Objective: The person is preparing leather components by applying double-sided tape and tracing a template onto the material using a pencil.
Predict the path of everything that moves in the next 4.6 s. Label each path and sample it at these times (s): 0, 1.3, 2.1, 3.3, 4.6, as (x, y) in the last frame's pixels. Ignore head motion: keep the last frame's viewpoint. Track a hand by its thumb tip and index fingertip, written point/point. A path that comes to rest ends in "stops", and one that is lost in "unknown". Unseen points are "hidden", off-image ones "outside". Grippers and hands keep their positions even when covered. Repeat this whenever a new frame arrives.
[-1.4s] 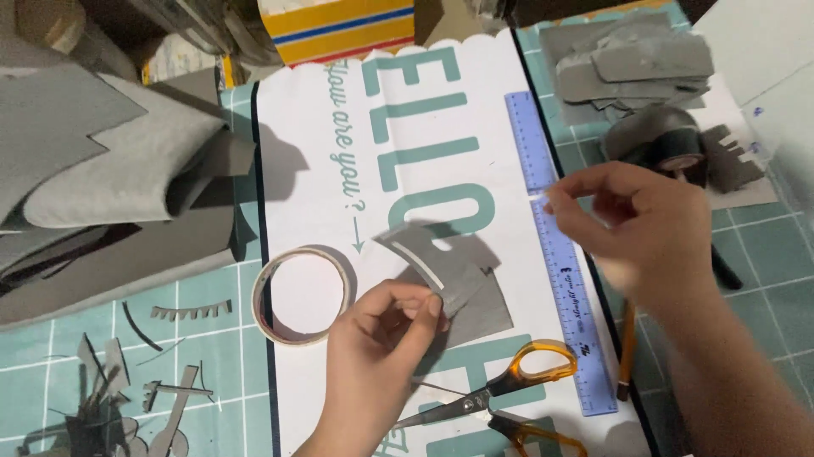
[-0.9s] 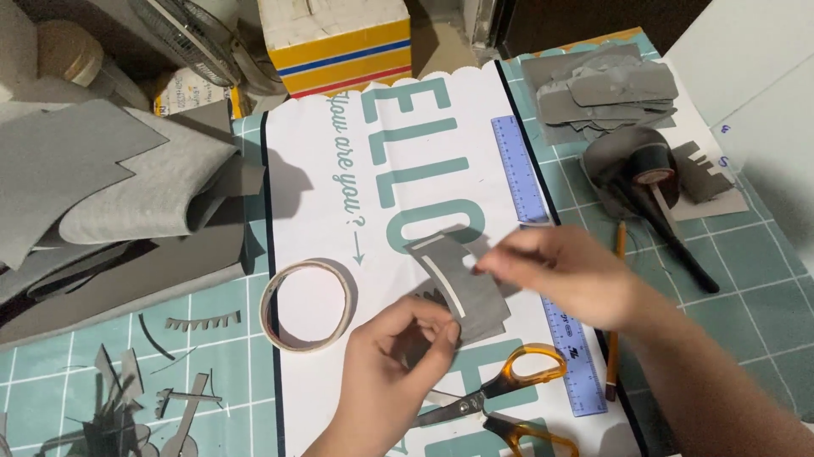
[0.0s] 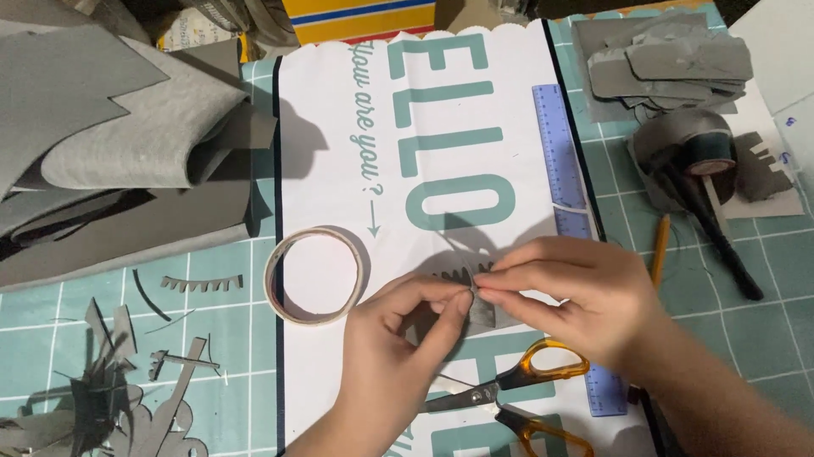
gray leather rectangle with thumb notch: (468, 275) (477, 272) (491, 264) (484, 272) (487, 280)
left hand: (465, 301)/(474, 301) (471, 307)/(479, 306) (460, 303)/(468, 298) (464, 304)/(470, 293) (454, 295)/(460, 287)
right hand: (487, 298)/(483, 281) (496, 296)/(498, 290) (567, 221)/(577, 224) (495, 277)/(489, 262) (534, 246)/(531, 249)

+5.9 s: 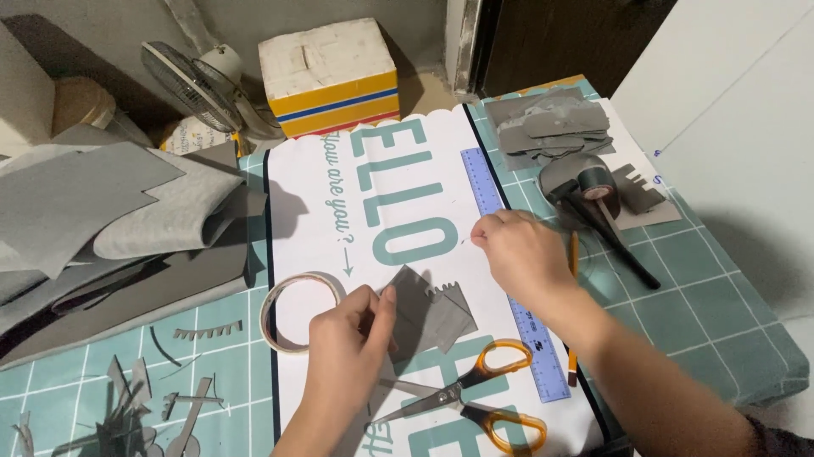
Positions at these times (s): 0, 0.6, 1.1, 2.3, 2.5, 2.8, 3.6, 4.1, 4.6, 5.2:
gray leather rectangle with thumb notch: (410, 311) (431, 317) (431, 317) (431, 317) (431, 317) (431, 317) (431, 317) (431, 317) (431, 317) (413, 283)
white tape backing strips: (481, 234) (454, 302) (443, 325) (420, 296) (428, 305) (423, 314) outside outside stops
left hand: (389, 295)/(379, 337) (440, 322)/(445, 292) (435, 316)/(442, 308) (404, 291)/(408, 297) (418, 307)/(419, 312) (417, 315)/(419, 312) outside unknown
right hand: (489, 237)/(481, 240) (448, 293)/(454, 280) (454, 310)/(459, 297) (443, 285)/(447, 287) (438, 296)/(442, 293) (440, 300)/(432, 289) (442, 301)/(440, 309) (455, 284)/(460, 291) (444, 290)/(444, 291) (442, 298)/(443, 288)

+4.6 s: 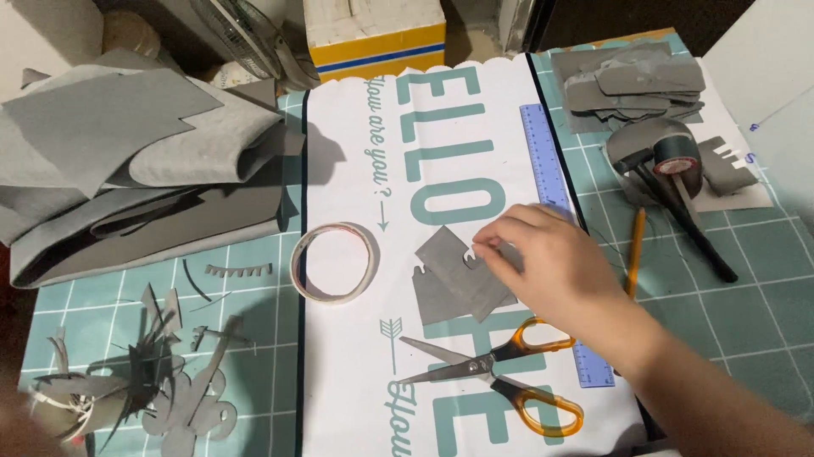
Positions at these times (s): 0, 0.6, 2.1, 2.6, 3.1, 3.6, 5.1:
gray leather rectangle with thumb notch: (460, 270) (448, 236) (466, 278) (465, 286) stops
left hand: (157, 347)/(143, 320) (407, 226)/(419, 235) (421, 278)/(407, 258) (423, 292)/(410, 258) (423, 294)/(413, 259) stops
right hand: (482, 248)/(481, 250) (478, 257)/(480, 247) (504, 258)/(495, 235) (501, 263)/(495, 240) stops

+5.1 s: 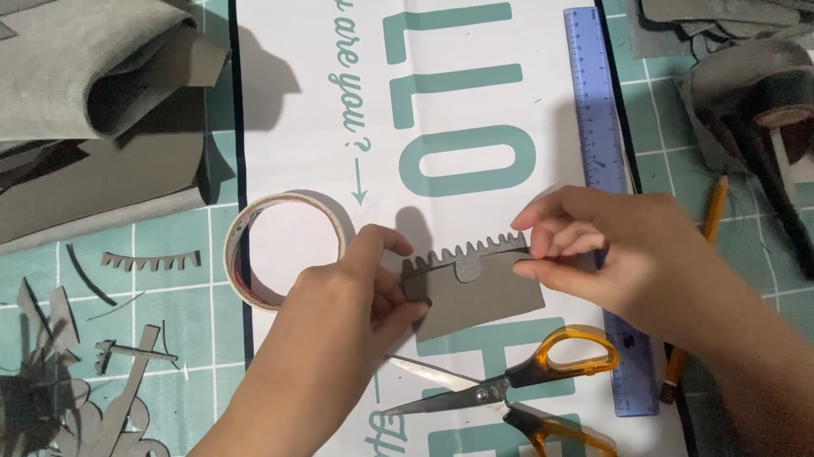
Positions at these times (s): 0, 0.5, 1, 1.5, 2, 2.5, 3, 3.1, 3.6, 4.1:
gray leather rectangle with thumb notch: (476, 297) (489, 292) (483, 293) (486, 288) (491, 270) (487, 245) (492, 266) (490, 264) (467, 255) (463, 231)
gray leather rectangle with toothed edge: (472, 279) (472, 279) (472, 279) (486, 276) (491, 256) (490, 227) (492, 244) (490, 242) (465, 235) (461, 214)
left hand: (410, 315)/(408, 260) (391, 328)/(419, 252) (525, 406)/(482, 279) (463, 323)/(436, 224) (479, 306)/(444, 249) (439, 264)/(449, 240) (418, 247)/(452, 284) (416, 247)/(450, 284) (451, 271)/(446, 232) (452, 273)/(424, 227)
right hand: (525, 272)/(524, 239) (525, 277)/(538, 240) (537, 345)/(494, 250) (528, 305)/(523, 237) (540, 281)/(531, 254) (549, 239)/(535, 262) (561, 222)/(567, 272) (559, 219)/(583, 272) (514, 291)/(597, 279) (531, 252)/(556, 276)

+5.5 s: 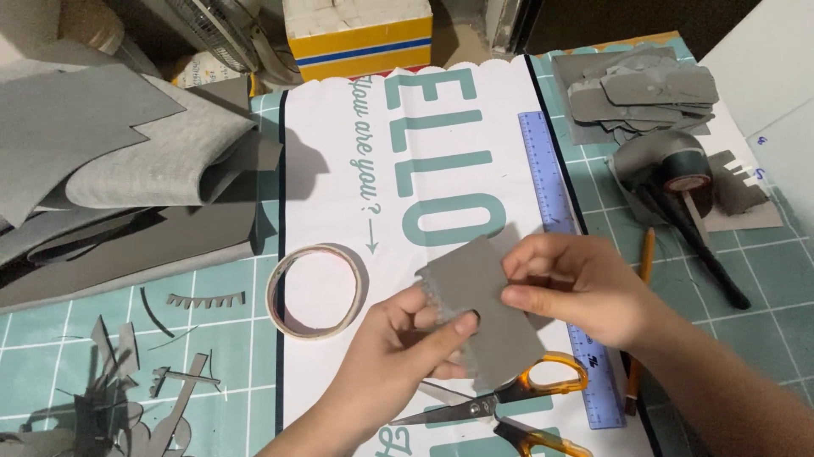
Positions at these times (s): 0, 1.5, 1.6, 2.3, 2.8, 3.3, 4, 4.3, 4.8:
gray leather rectangle with thumb notch: (486, 308) (470, 288) (472, 291) (460, 296) (459, 297) (459, 290) (443, 291) (456, 288) (450, 282)
gray leather rectangle with toothed edge: (474, 314) (467, 270) (468, 275) (457, 282) (458, 281) (463, 274) (459, 277) (461, 272) (447, 269)
left hand: (471, 321)/(478, 284) (425, 286)/(429, 257) (429, 300)/(418, 239) (429, 317)/(429, 240) (429, 315)/(425, 235) (436, 299)/(421, 243) (425, 282)/(414, 244) (431, 286)/(431, 270) (384, 269)/(376, 228)
right hand: (507, 295)/(508, 288) (511, 266)/(542, 305) (511, 287)/(530, 302) (509, 292)/(512, 265) (515, 276)/(509, 263) (516, 277)/(500, 254) (506, 311)/(508, 291) (515, 275)/(510, 263) (539, 242)/(526, 205)

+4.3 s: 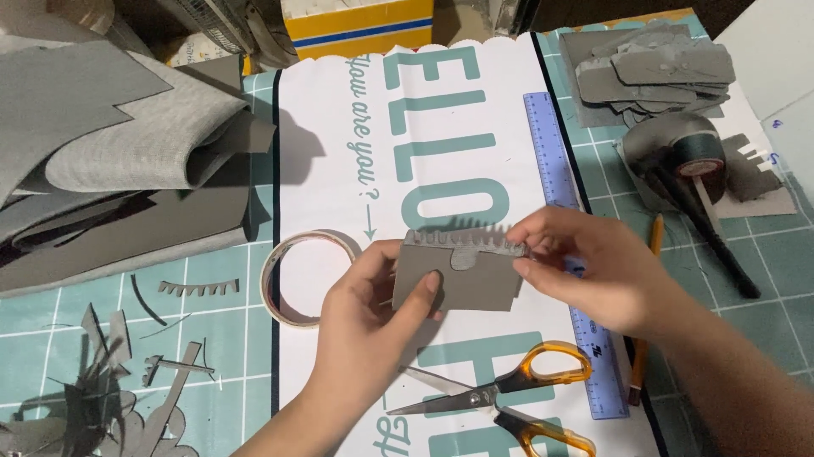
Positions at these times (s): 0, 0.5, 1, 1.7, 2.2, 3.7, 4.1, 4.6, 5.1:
orange-handled scissors: (483, 396) (483, 396) (483, 396) (483, 396) (481, 403) (765, 316) (729, 309) (727, 288) (727, 288)
orange pencil: (646, 310) (646, 310) (646, 310) (646, 310) (646, 310) (646, 310) (646, 310) (646, 310) (716, 348)
flower-shaped gray leather cutout: (151, 429) (151, 429) (151, 429) (151, 429) (99, 441) (433, 367) (445, 356) (444, 363) (455, 361)
long narrow gray leather strip: (182, 378) (182, 378) (182, 378) (182, 378) (149, 406) outside stops
left hand: (432, 278)/(432, 261) (383, 260)/(375, 217) outside outside outside (423, 437)/(428, 433) (433, 415)/(427, 378) (423, 410)/(416, 374) (428, 418)/(424, 381)
right hand: (519, 266)/(514, 253) (544, 232)/(532, 193) (572, 284)/(577, 267) (552, 455)/(547, 387) (549, 452)/(543, 394) (780, 378)/(804, 374) (738, 366)/(766, 374) (656, 341)/(644, 318) (675, 339)/(685, 320)

